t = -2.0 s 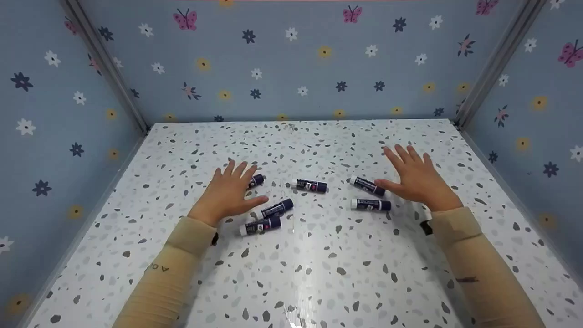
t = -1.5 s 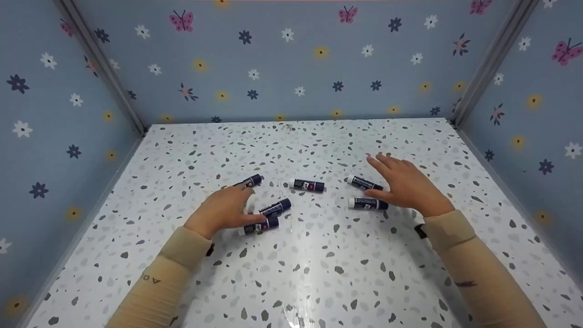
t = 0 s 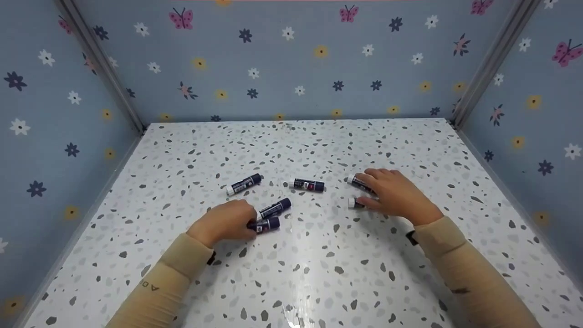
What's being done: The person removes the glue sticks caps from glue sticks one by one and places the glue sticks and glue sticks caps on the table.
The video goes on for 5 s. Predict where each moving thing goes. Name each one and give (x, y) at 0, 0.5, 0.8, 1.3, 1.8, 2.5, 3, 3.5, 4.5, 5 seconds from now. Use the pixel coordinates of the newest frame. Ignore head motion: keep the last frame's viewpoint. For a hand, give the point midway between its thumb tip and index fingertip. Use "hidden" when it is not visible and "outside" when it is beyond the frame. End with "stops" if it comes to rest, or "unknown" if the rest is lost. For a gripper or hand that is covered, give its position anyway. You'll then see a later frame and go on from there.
navy and white glue stick: (259, 226) (271, 214) (283, 205) (299, 200) (309, 202) (311, 199) (313, 197) (312, 197) (309, 203) (304, 200)
navy glue stick cap: (274, 222) (285, 210) (298, 202) (315, 197) (325, 200) stops
left hand: (243, 228) (255, 216) (267, 208) (282, 201) (292, 202) (302, 199) (302, 195) (298, 198) (295, 205) (288, 204)
right hand: (350, 184) (345, 179) (337, 182) (324, 190) (317, 198) stops

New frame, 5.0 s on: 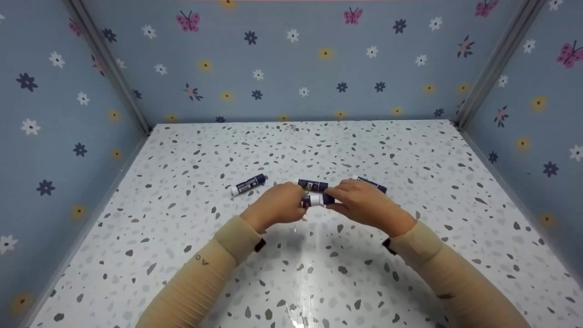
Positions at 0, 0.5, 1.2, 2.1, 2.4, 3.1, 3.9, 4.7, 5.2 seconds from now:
navy and white glue stick: (308, 200) (299, 195) (294, 190) (294, 188) (294, 185) (305, 198) (301, 229) stops
navy glue stick cap: (328, 200) (338, 203) (343, 225) (345, 244) (346, 245) (346, 245) (346, 246) (343, 243) (343, 241)
left hand: (293, 204) (284, 201) (288, 196) (295, 190) (293, 187) (303, 201) (297, 231) stops
right hand: (321, 197) (331, 204) (337, 225) (341, 244) (341, 246) (341, 245) (341, 246) (340, 242) (339, 240)

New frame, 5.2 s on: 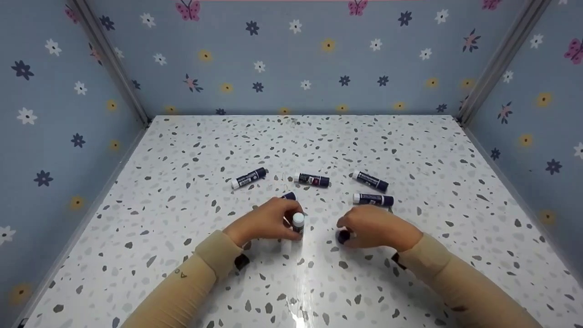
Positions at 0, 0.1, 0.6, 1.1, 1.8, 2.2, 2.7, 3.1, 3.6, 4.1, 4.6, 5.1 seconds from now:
navy and white glue stick: (309, 179) (309, 179) (309, 179) (309, 179) (309, 179) (309, 179) (309, 180) (309, 180) (309, 173) (312, 168) stops
navy glue stick cap: (324, 181) (324, 181) (324, 181) (324, 181) (324, 181) (324, 181) (324, 181) (323, 180) (322, 173) (323, 168) stops
left hand: (295, 226) (294, 225) (286, 210) (288, 192) (293, 175) (292, 171) (292, 172) (293, 173) (296, 170) (300, 168) stops
right hand: (340, 235) (337, 231) (333, 210) (326, 188) (319, 177) (317, 179) (317, 181) (318, 180) (318, 176) (317, 171) stops

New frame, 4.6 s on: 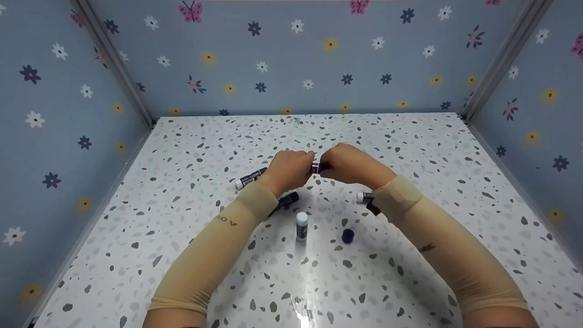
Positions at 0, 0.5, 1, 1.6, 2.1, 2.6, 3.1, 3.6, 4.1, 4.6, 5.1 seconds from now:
navy and white glue stick: (314, 168) (315, 167) (315, 168) (313, 169) (301, 166) (301, 167) (298, 167) (295, 170) (293, 171) (294, 169) (297, 179)
navy glue stick cap: (324, 167) (326, 166) (326, 167) (325, 169) (338, 168) (341, 177) (343, 189) (347, 202) (346, 214) stops
left hand: (303, 163) (302, 165) (303, 166) (300, 169) (288, 166) (292, 170) (297, 171) (295, 172) (293, 174) (289, 173) (295, 181)
right hand: (318, 171) (318, 171) (318, 172) (317, 170) (330, 170) (334, 180) (336, 191) (339, 203) (341, 212) (344, 219) (342, 219)

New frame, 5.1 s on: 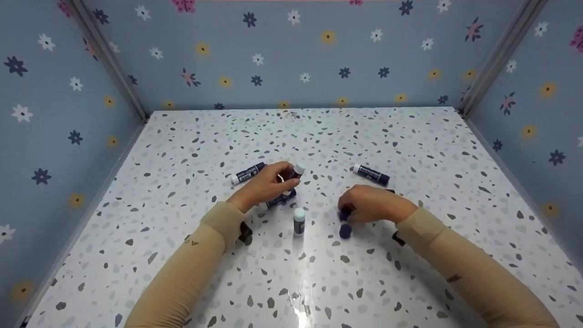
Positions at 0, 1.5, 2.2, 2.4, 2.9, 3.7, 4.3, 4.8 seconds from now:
navy and white glue stick: (294, 174) (295, 199) stops
left hand: (292, 176) (291, 202) (288, 200) (287, 197) (281, 188) (274, 192) (265, 200) (267, 196)
right hand: (340, 215) (339, 214) (336, 208) (338, 206) (339, 200) (338, 191) (337, 191) (340, 186)

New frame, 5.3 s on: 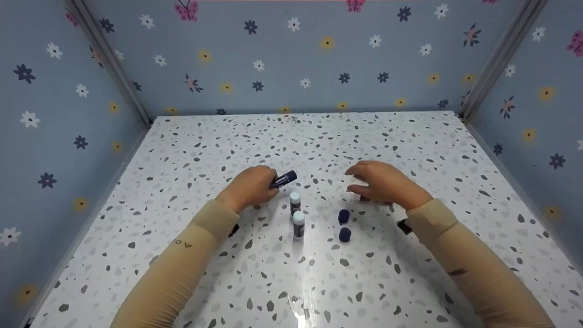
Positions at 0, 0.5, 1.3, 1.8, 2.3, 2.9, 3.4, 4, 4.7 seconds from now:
navy and white glue stick: (281, 180) (291, 170) (309, 170) (316, 172) (317, 167) (318, 168) (319, 170) (317, 173) (313, 177)
navy glue stick cap: (291, 176) (302, 165) (323, 165) (331, 170) (330, 165) (329, 167) (330, 168) (329, 172) (326, 175)
left hand: (269, 185) (277, 173) (296, 170) (303, 172) (304, 167) (303, 167) (305, 168) (303, 173) (300, 178)
right hand: (340, 179) (336, 168) (323, 167) (322, 169) (319, 165) (319, 167) (320, 169) (318, 174) (316, 176)

